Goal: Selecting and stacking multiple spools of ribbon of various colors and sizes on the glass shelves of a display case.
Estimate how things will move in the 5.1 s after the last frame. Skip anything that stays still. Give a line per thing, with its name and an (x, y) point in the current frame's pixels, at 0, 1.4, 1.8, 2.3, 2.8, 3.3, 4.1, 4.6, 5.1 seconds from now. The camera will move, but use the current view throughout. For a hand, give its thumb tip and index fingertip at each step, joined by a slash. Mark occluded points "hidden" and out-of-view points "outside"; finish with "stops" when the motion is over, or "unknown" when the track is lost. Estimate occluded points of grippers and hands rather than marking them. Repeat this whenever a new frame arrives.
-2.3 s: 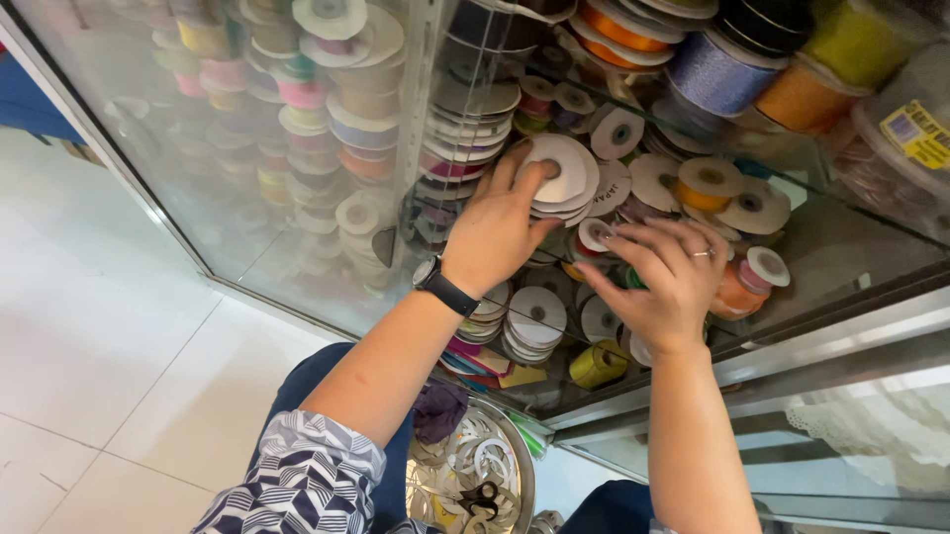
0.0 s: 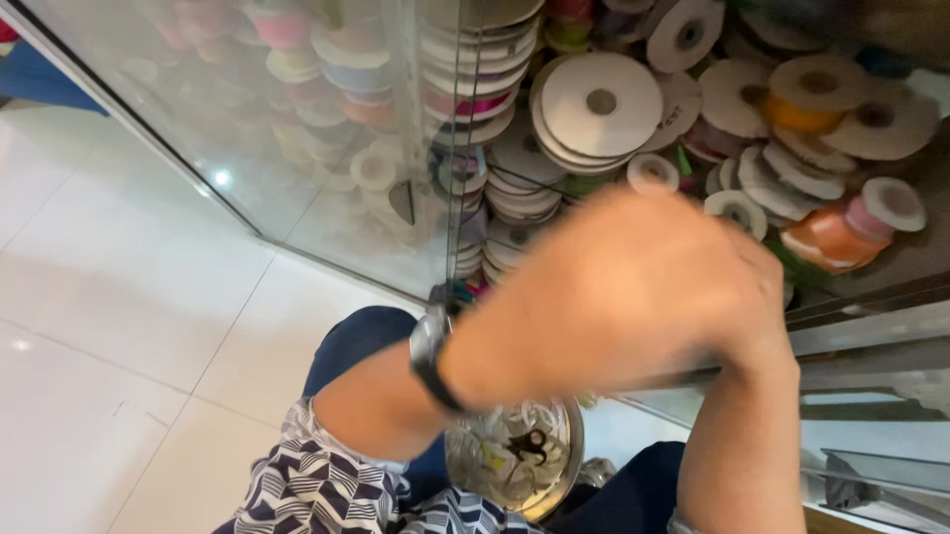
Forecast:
navy blue ribbon spool: hidden (634, 252) (600, 264) (614, 256) (653, 267) (693, 256) (702, 268) (720, 254) (736, 224)
stack of thin white spools with purple and gold ribbon: (597, 110) (597, 110) (617, 236) (615, 229) (683, 239) (721, 230) (739, 241) (736, 225) (736, 167)
left hand: (626, 224)/(642, 165) (651, 194)/(674, 183) (607, 163)/(625, 114) (574, 106)/(604, 75) (645, 156)/(683, 147) (625, 146)/(630, 99) (674, 242)/(727, 196) (691, 280)/(719, 191) (679, 221)/(690, 140)
right hand: (662, 271)/(644, 260) (658, 240)/(665, 245) (617, 257)/(613, 263) (619, 250)/(630, 237) (665, 247)/(700, 247) (678, 271)/(772, 261) (701, 251)/(773, 239) (710, 249)/(831, 211) (713, 248)/(825, 228)

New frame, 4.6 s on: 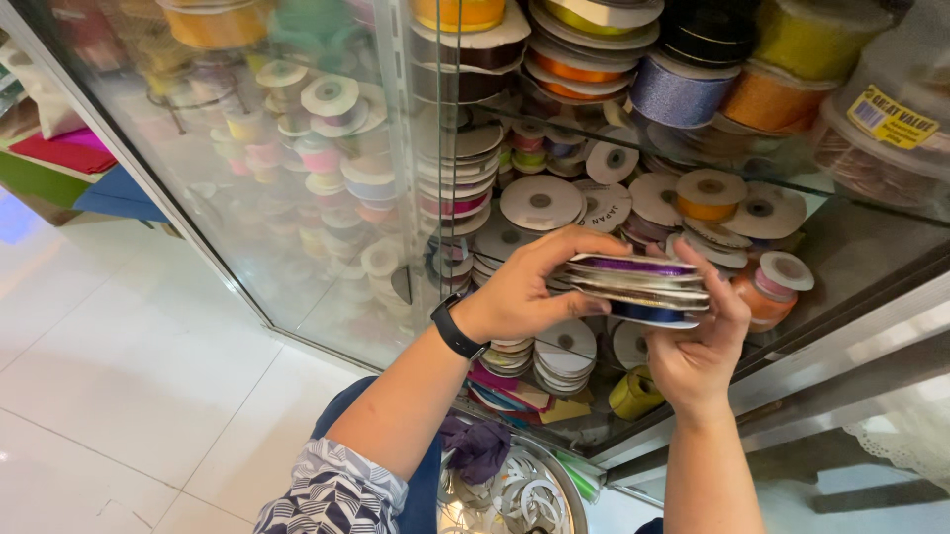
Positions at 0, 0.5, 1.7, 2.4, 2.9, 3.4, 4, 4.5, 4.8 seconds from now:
navy blue ribbon spool: (650, 313) (660, 291) (738, 282) (736, 251) (709, 266) (645, 287) (698, 280) (713, 264) (763, 273)
stack of thin white spools with purple and gold ribbon: (635, 280) (625, 241) hidden (751, 52) (676, 321) (614, 345) (664, 345) (714, 348) (650, 162)
left hand: (616, 324)/(625, 260) (602, 282)/(602, 227) unknown
right hand: (646, 312)/(715, 275) (649, 312)/(721, 289) (727, 310)/(806, 295) (728, 294)/(735, 277) (663, 341)/(690, 300) (619, 353)/(633, 319) (655, 351)/(680, 316) (683, 321)/(697, 299) (693, 324)/(761, 283)

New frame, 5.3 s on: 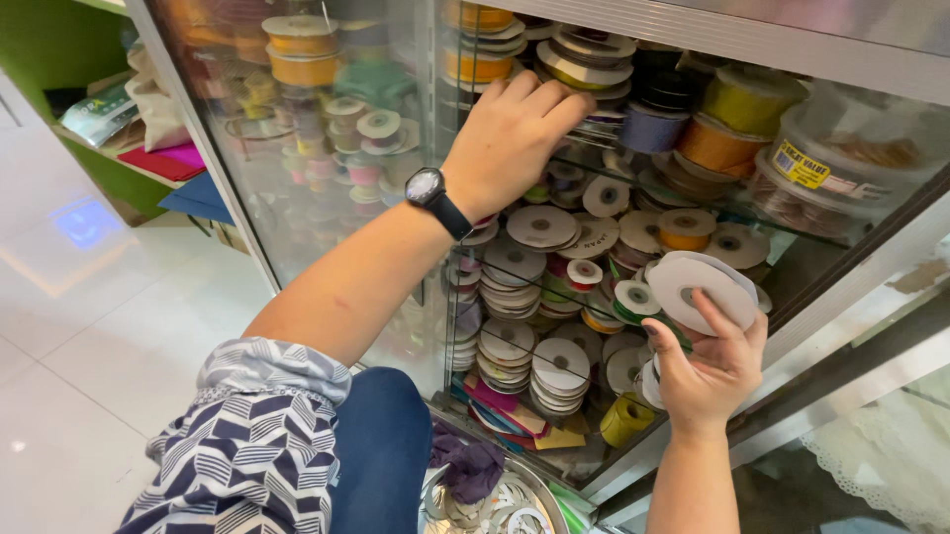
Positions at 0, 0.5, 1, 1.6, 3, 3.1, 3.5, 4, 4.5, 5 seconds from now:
navy blue ribbon spool: (702, 294) (703, 294) (720, 293) (754, 308) (722, 294) (717, 294) (692, 294) (666, 297) (553, 254) (504, 175)
stack of thin white spools with purple and gold ribbon: (582, 119) (684, 85) (696, 99) (567, 142) (705, 356) (700, 358) (678, 352) (651, 354) (592, 359) (556, 234)
left hand: (560, 123)/(579, 117) (649, 91)/(677, 95) (644, 113)/(659, 87) (538, 145)/(574, 151) (612, 253)/(641, 222) (600, 231)/(636, 207) (549, 251)/(578, 243) (569, 307)/(578, 236) (554, 278)/(568, 245) (512, 195)/(513, 164)
right hand: (652, 333)/(701, 303) (657, 331)/(706, 303) (702, 323)/(716, 308) (735, 324)/(738, 344) (698, 331)/(716, 325) (689, 335)/(711, 325) (691, 331)/(690, 323) (673, 338)/(670, 324) (590, 345)/(596, 328) (580, 262)/(585, 228)

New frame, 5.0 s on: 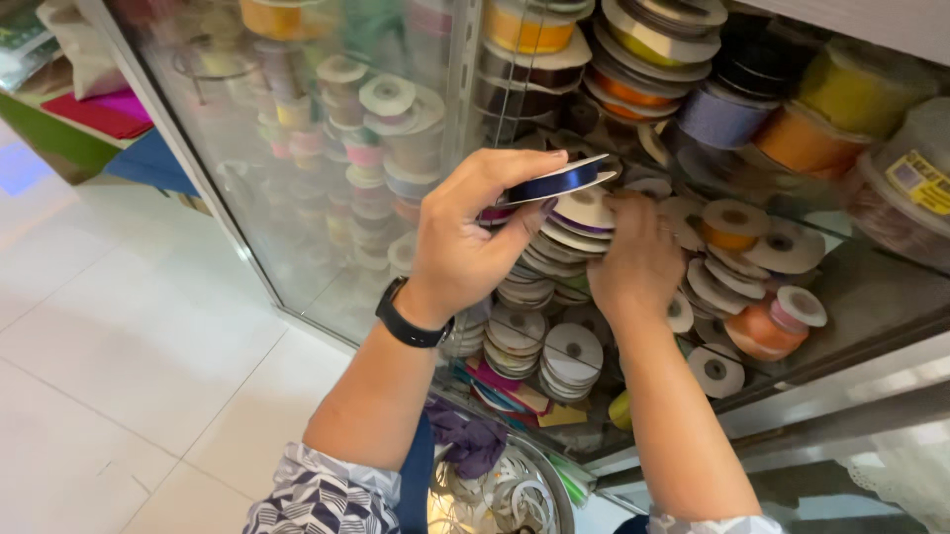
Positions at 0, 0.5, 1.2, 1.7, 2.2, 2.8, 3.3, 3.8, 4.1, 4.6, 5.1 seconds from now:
navy blue ribbon spool: (555, 181) (600, 182) (586, 182) (581, 180) (575, 176) (584, 206) (570, 387) (548, 401) (542, 399) (549, 389) (594, 343)
stack of thin white spools with purple and gold ribbon: (579, 220) (576, 174) (537, 178) (534, 192) (530, 187) (535, 204) (595, 352) (651, 385) (637, 382) (647, 375) (637, 339)
short stack of cream ribbon spools: hidden hidden hidden hidden hidden hidden (565, 232) (562, 215) (560, 211) (572, 198) (571, 296)
left hand: (562, 203)/(571, 169) (568, 209)/(604, 178) (540, 205)/(591, 179) (530, 209)/(585, 175) (531, 206)/(577, 168) (545, 222)/(586, 196) (578, 271)/(600, 228) (547, 244)/(586, 230) (560, 258)/(578, 246) (553, 234)/(600, 204) (568, 350)/(579, 350)
right hand: (604, 251)/(615, 215) (576, 290)/(594, 215) (546, 299)/(596, 197) (554, 292)/(606, 190) (547, 264)/(580, 188) (604, 279)/(607, 275) (584, 442)/(599, 419) (565, 463)/(571, 435) (560, 462)/(563, 434) (566, 452)/(572, 426) (596, 375)/(590, 352)

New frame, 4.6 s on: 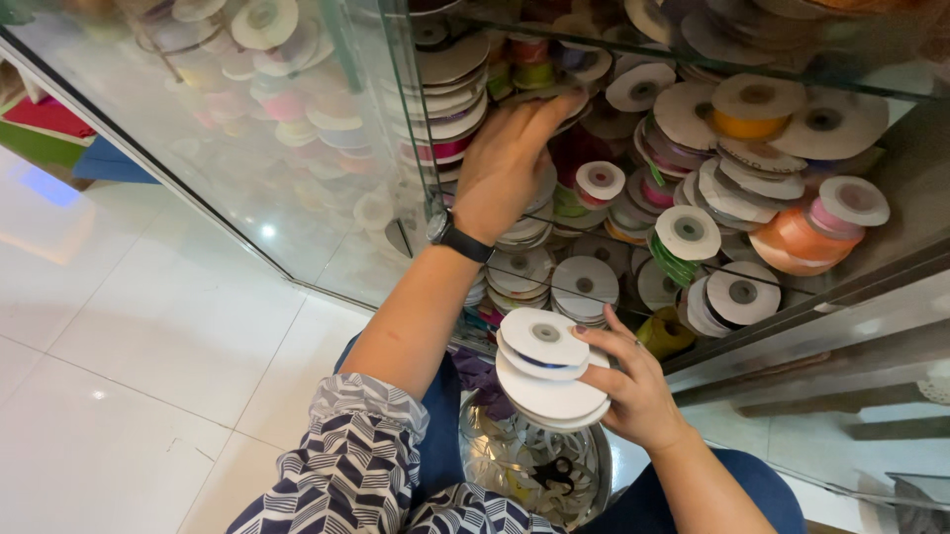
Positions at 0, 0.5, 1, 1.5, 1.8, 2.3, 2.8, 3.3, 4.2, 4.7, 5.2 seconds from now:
navy blue ribbon spool: (543, 341) (601, 278) (614, 259) (638, 285) (643, 266) (608, 247) (592, 242) (593, 237) (583, 234) stops
stack of thin white spools with purple and gold ribbon: (554, 380) (595, 296) (579, 277) (579, 277) (579, 277) (578, 273) (577, 272) (575, 270) (579, 257) stops
short stack of cream ribbon spools: (546, 111) (546, 238) (564, 311) (587, 258) (592, 255) (587, 247) (583, 248) stops
left hand: (530, 161)/(578, 113) (547, 301)/(557, 301) (560, 357)/(591, 350) (607, 304)/(618, 283) (580, 332)/(609, 282) (559, 307)/(548, 252) (563, 308)/(540, 251) (554, 297)/(541, 250) (544, 283)/(540, 268) (548, 271)/(547, 257) (541, 263)/(544, 254)
right hand: (574, 403)/(575, 377) (609, 311)/(598, 287) (588, 309)/(604, 259) (627, 303)/(645, 259) (646, 281)/(646, 253) (581, 301)/(634, 253) (571, 284)/(631, 242) (564, 292)/(632, 241) (571, 301)/(639, 260) (524, 115)/(546, 82) (426, 151)/(471, 41)

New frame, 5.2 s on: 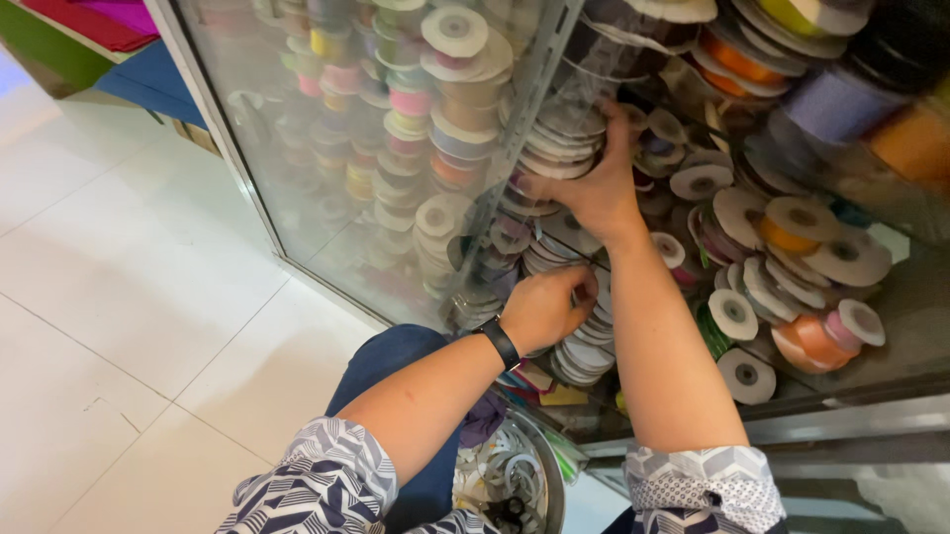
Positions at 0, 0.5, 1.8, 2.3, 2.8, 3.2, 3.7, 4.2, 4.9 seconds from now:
stack of cardboard spools with magenta ribbon: (561, 145) (565, 162) (628, 238) (576, 361) (575, 356) (582, 385) (611, 381) (627, 397) (651, 364)
left hand: (588, 309)/(593, 302) (588, 300)/(590, 291) (550, 284)/(567, 224) (559, 372)/(568, 316) (550, 357)/(564, 323) (584, 408)/(591, 339) (620, 407)/(600, 337) (608, 432)/(618, 373) (617, 421)/(666, 338)
right hand: (531, 184)/(598, 104) (549, 194)/(613, 136) (576, 306)/(670, 269) (554, 416)/(595, 400) (579, 436)/(643, 371) (598, 410)/(604, 375) (625, 399)/(623, 385) (589, 442)/(690, 413) (665, 382)/(671, 387)

